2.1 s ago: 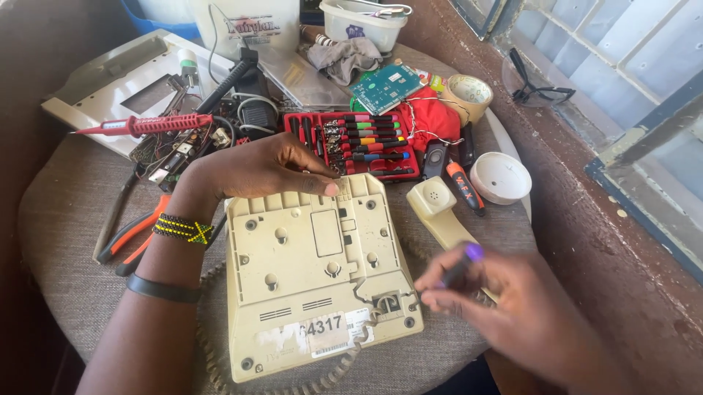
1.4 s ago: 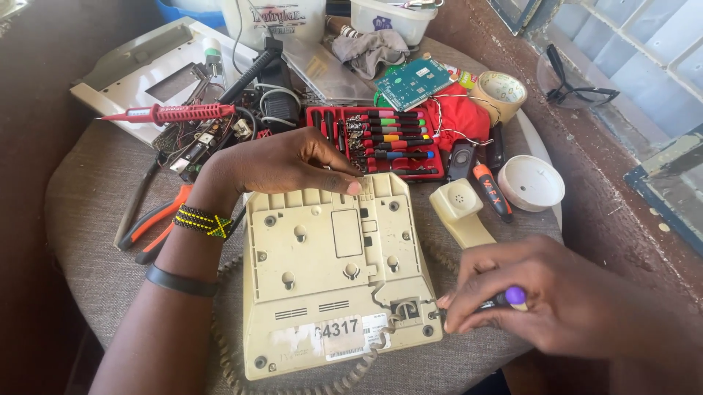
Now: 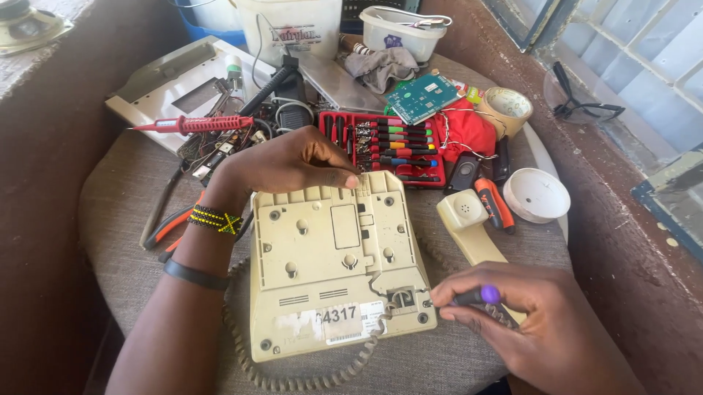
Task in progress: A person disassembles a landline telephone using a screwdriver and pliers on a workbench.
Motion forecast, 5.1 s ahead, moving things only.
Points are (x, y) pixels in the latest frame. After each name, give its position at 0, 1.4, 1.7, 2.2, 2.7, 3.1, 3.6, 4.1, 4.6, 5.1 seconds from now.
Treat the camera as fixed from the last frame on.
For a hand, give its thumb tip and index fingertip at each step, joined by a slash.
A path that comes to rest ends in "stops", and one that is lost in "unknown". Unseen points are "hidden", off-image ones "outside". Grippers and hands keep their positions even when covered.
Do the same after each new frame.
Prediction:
beige telephone base: (338, 263) (325, 244) (323, 246) (345, 236) (332, 236) (327, 241) stops
black precision screwdriver with purple cap: (466, 297) (440, 273) (430, 295) (472, 227) (480, 249) (467, 254) (450, 247) (437, 242) (452, 246) (449, 255)
beige telephone handset: (481, 250) (459, 245) (456, 249) (451, 200) (453, 207) stops
left hand: (355, 185)/(359, 192) (371, 182)/(369, 169) (369, 181)/(369, 162) (389, 168)/(381, 161) (376, 172)/(373, 161) (373, 176)/(365, 153) (372, 177)/(373, 160) stops
right hand: (441, 314)/(435, 307) (423, 281)/(417, 269) (413, 304)/(406, 279) (451, 240)/(445, 231) (456, 257)/(464, 236) (448, 265)/(447, 248) (439, 261)/(428, 254) (424, 261)/(418, 253) (448, 257)/(421, 271) (421, 273)/(418, 259)

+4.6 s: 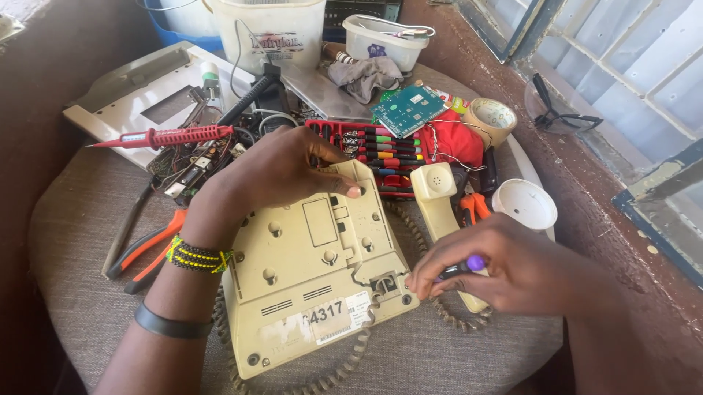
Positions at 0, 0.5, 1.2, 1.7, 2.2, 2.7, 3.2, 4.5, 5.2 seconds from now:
black precision screwdriver with purple cap: (450, 271) (447, 280) (450, 265) (465, 274) (458, 270) (448, 251) (460, 280) (462, 276) (462, 274)
right hand: (446, 283)/(417, 299) (417, 300)/(413, 284) (429, 284)/(418, 283) (430, 282)/(424, 274) (420, 282)/(424, 279) (423, 277)/(427, 268) (435, 294)/(427, 284) (441, 290)/(436, 269) (444, 280)/(429, 274)

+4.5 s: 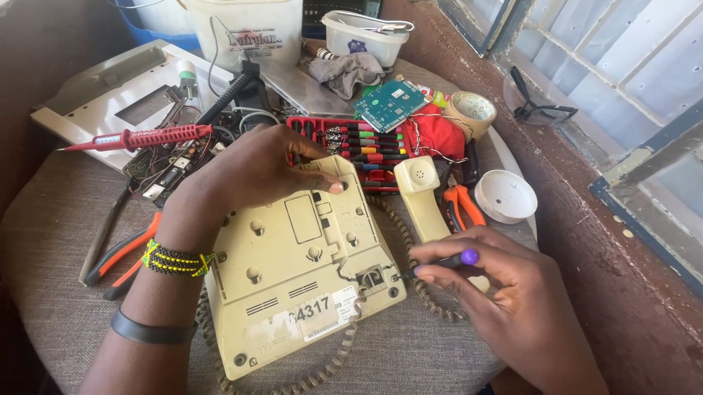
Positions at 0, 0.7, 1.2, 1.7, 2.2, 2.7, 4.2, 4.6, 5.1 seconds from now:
black precision screwdriver with purple cap: (442, 264) (442, 263) (434, 257) (421, 258) (430, 255) (432, 262) (420, 255) stops
right hand: (421, 280)/(416, 259) (425, 270)/(410, 265) (420, 272)/(415, 249) (416, 270)/(406, 256) (429, 262)/(426, 262) (423, 268)/(409, 243) (437, 255)/(420, 235) (432, 249)/(443, 238) (433, 251)/(421, 229)

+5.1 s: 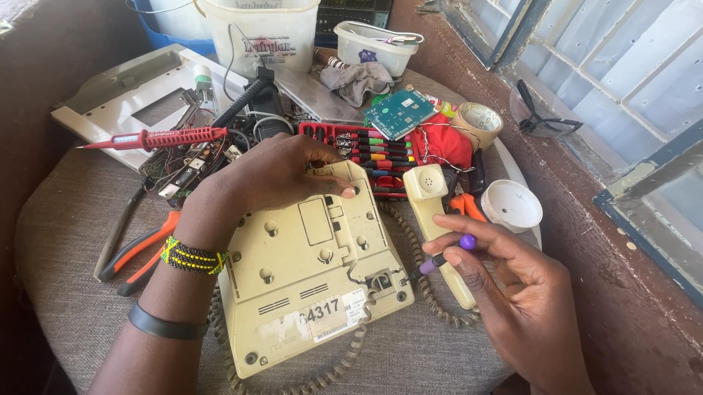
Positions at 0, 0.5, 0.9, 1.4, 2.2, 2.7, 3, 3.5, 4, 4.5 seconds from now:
black precision screwdriver with purple cap: (439, 260) (434, 258) (439, 259) (438, 252) (431, 242) (437, 250) (432, 254) (440, 252) (428, 261) (439, 257)
right hand: (449, 255)/(436, 234) (431, 268)/(434, 249) (427, 272)/(418, 257) (435, 268)/(424, 240) (432, 251)/(425, 226) (437, 253)/(408, 241) (423, 269)/(421, 253) (428, 259)/(420, 230) (417, 275)/(406, 268) (438, 271)/(418, 265)

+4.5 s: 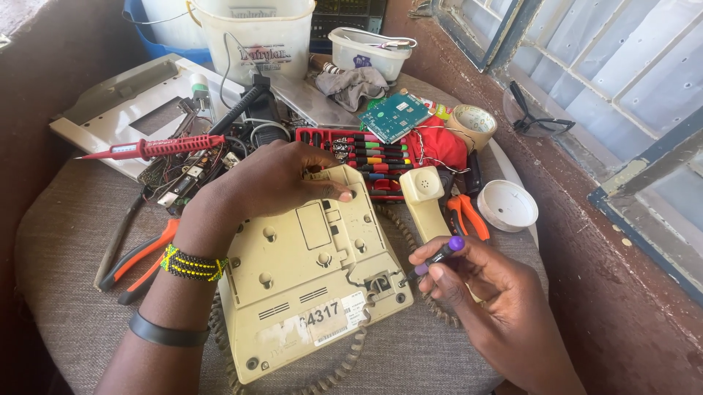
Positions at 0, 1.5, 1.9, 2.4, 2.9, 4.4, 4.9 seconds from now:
right hand: (433, 273)/(413, 267) (423, 275)/(411, 254) (426, 271)/(415, 260) (443, 266)/(429, 249) (438, 257)/(422, 220) (421, 261)/(417, 243) (427, 262)/(408, 254)

